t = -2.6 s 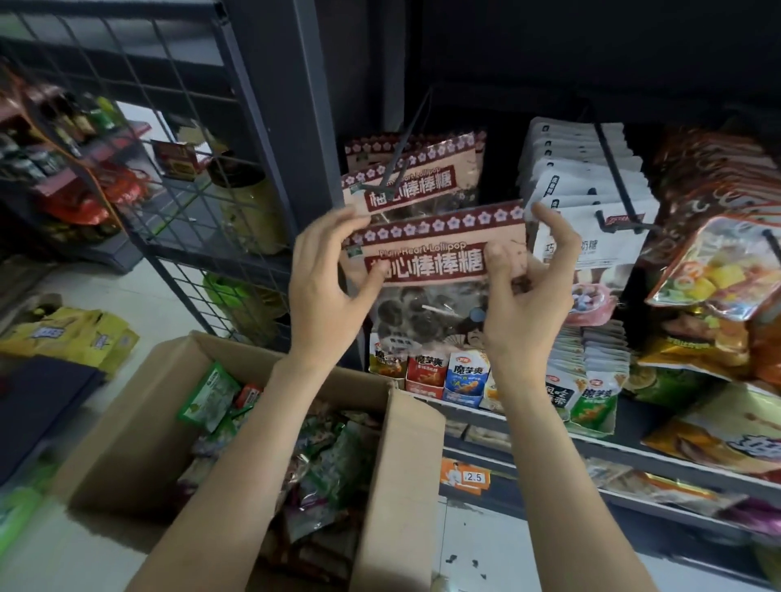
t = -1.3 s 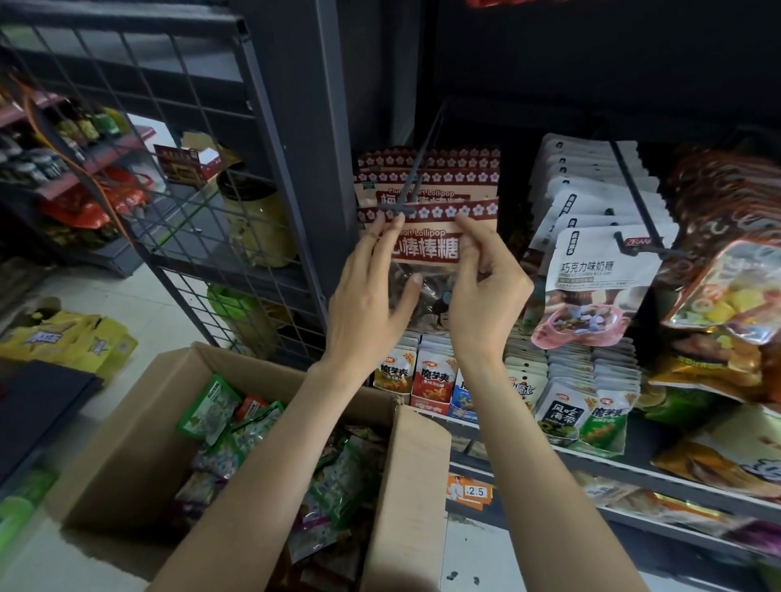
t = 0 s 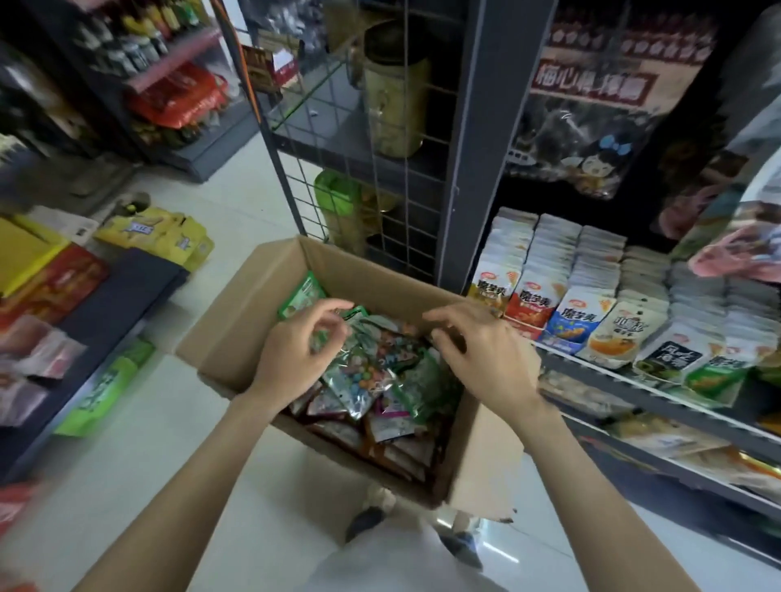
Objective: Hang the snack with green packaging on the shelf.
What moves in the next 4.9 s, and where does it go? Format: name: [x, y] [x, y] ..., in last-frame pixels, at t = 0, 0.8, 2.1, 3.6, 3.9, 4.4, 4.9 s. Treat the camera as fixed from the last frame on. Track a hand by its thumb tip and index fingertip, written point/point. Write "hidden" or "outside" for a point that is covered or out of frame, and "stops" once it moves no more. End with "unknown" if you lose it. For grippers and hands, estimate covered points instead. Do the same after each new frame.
green-edged gumball packet: hidden hidden [360, 328] outside hidden hidden outside
green-edged gumball packet: hidden hidden [435, 331] outside outside outside outside
green-edged gumball packet: [364, 364] [364, 364] [331, 316] outside outside outside outside
left hand: [350, 325]/[353, 304] [352, 388]/[357, 347] [334, 298]/[341, 290] outside outside outside outside
right hand: [435, 328]/[425, 315] [382, 345]/[390, 314] [459, 346]/[459, 326] outside outside outside outside

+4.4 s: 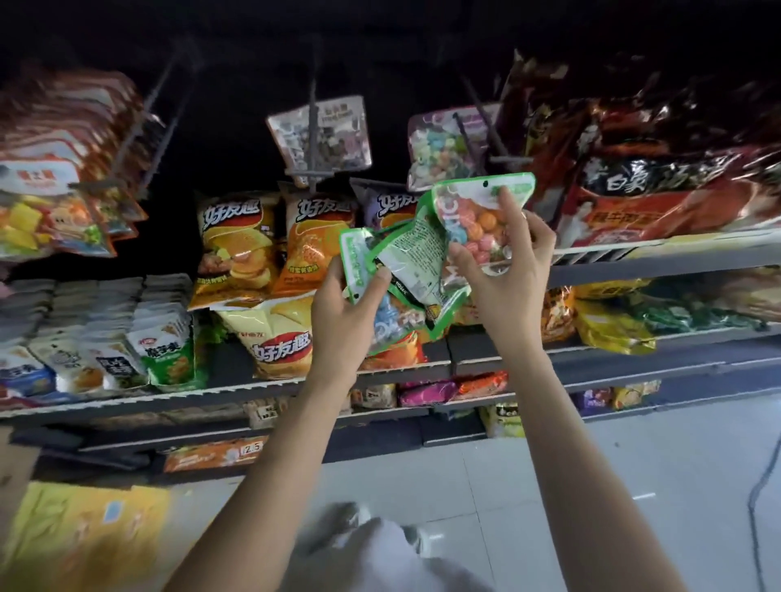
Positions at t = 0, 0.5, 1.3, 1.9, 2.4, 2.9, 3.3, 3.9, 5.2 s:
green-edged gumball packet: [481, 222] [456, 163] [449, 135] stops
green-edged gumball packet: [417, 262] [390, 246] [426, 272] [423, 323] [477, 220] [475, 210] [472, 209] [463, 187] [488, 101]
green-edged gumball packet: [381, 299] [338, 279] [357, 284] [375, 290] [380, 284] [359, 277] [363, 288] [374, 293] [469, 211]
left hand: [388, 267]/[379, 255] [347, 256]/[338, 240] [376, 268]/[369, 261] [401, 295]/[395, 271] [377, 272]/[381, 245] [358, 263]/[352, 251] [364, 264]/[362, 260] [373, 268]/[372, 266] [462, 211]/[455, 165]
right hand: [454, 244]/[503, 190] [427, 185]/[468, 165] [448, 292]/[465, 251] [470, 291]/[464, 290] [520, 189]/[522, 175] [517, 182]/[519, 174] [523, 180]/[532, 161] [509, 181]/[493, 175] [494, 217]/[504, 177]

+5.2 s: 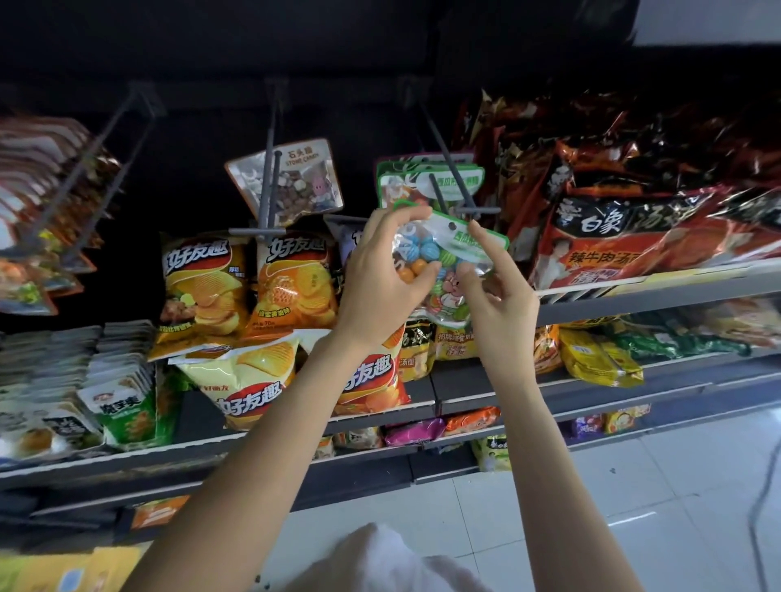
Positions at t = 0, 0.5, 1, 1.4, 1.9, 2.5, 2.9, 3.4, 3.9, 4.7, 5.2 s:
green-edged gumball packet: [437, 262] [416, 194] [422, 188] stops
left hand: [432, 258]/[423, 211] [411, 217]/[405, 159] [309, 322]/[310, 302] outside outside outside outside outside outside outside outside
right hand: [467, 264]/[475, 223] [424, 231]/[446, 189] [385, 329]/[378, 315] [161, 551]/[153, 528] outside outside outside outside outside outside outside

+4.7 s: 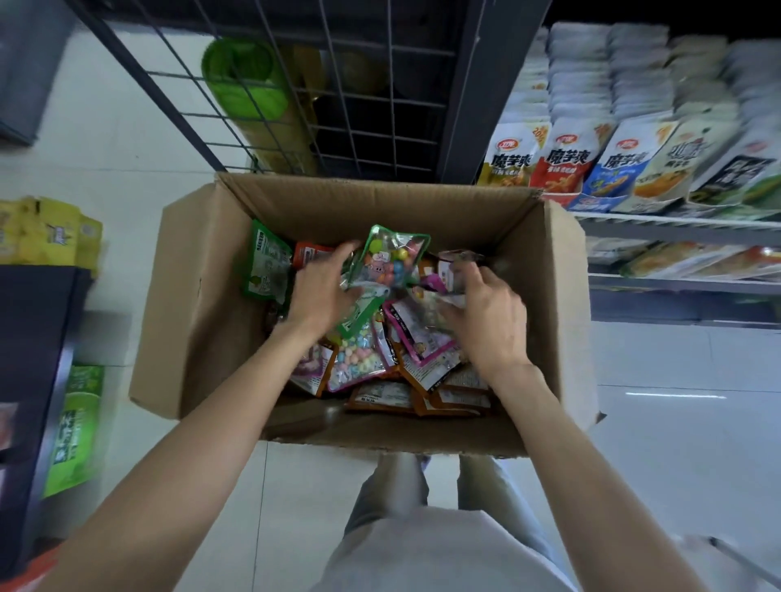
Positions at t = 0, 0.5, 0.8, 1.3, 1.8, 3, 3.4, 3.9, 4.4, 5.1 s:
green-edged gumball packet: [442, 305] [662, 214] outside outside outside outside outside stops
green-edged gumball packet: [387, 262] [494, 205] outside outside outside outside outside outside hidden hidden
green-edged gumball packet: [358, 311] [490, 319] outside outside outside outside outside outside outside outside
left hand: [365, 289]/[356, 239] [488, 273]/[441, 180] outside outside outside outside outside outside outside outside
right hand: [441, 298]/[457, 256] [679, 240]/[685, 215] outside outside outside outside outside outside outside outside

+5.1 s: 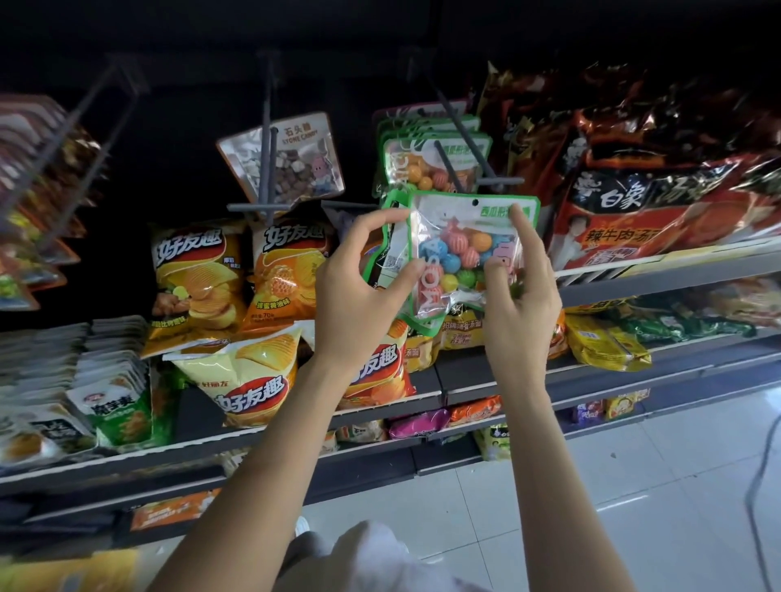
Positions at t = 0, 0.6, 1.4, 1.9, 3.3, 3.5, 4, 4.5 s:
green-edged gumball packet: [470, 254] [461, 251] [437, 168] [437, 168] [437, 168] [437, 168] hidden hidden
green-edged gumball packet: [397, 262] [390, 258] [358, 248] [376, 285] [448, 249] [436, 213] [425, 177] [429, 180]
left hand: [422, 258]/[405, 212] [417, 253]/[399, 194] [357, 263]/[335, 191] [376, 282]/[336, 238] [442, 251]/[426, 193] [429, 226]/[411, 165] [407, 200]/[399, 139] [168, 334]/[183, 310]
right hand: [497, 260]/[514, 209] [495, 258]/[505, 196] [455, 230]/[473, 202] [424, 307]/[402, 269] [482, 244]/[492, 206] [437, 238]/[472, 181] [419, 227]/[450, 182] [285, 313]/[288, 302]

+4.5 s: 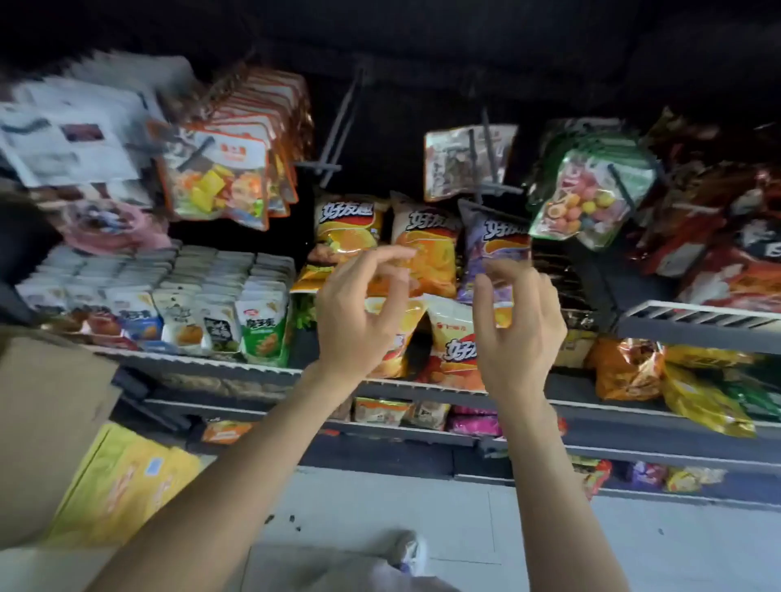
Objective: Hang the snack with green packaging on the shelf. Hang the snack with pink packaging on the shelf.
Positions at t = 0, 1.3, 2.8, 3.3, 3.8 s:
pink-edged pastel candy packet: hidden outside outside outside [120, 419]
left hand: [403, 265]/[411, 251] outside outside outside outside
right hand: [487, 271]/[486, 264] outside outside outside [43, 449]/[119, 399]

